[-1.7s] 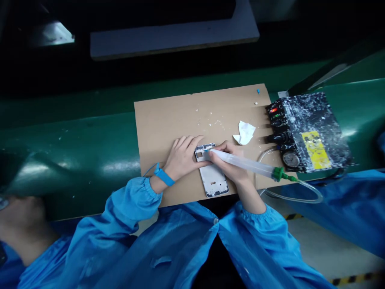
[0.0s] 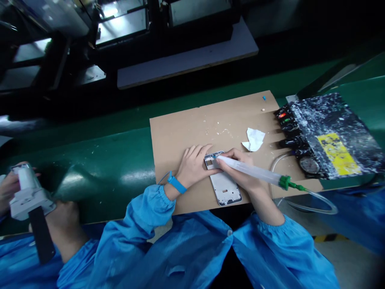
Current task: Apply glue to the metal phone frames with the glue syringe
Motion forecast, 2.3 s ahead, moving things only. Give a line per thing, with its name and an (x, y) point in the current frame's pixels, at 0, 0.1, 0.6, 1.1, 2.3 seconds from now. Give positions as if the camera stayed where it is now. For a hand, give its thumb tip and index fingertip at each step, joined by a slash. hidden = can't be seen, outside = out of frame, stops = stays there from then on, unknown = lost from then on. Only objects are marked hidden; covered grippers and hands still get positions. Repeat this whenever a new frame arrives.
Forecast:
metal phone frame: (223, 179) (223, 179) (223, 180) (190, 125) (184, 83)
glue syringe with green cap: (254, 172) (253, 172) (265, 170) (275, 173) (300, 175)
left hand: (221, 168)/(212, 146) (222, 168)/(212, 146) (222, 170)/(211, 146) (181, 120)/(169, 106) (234, 155)/(231, 155)
right hand: (217, 159)/(221, 159) (217, 159)/(220, 159) (223, 156)/(226, 156) (240, 151)/(239, 155) (261, 151)/(264, 155)

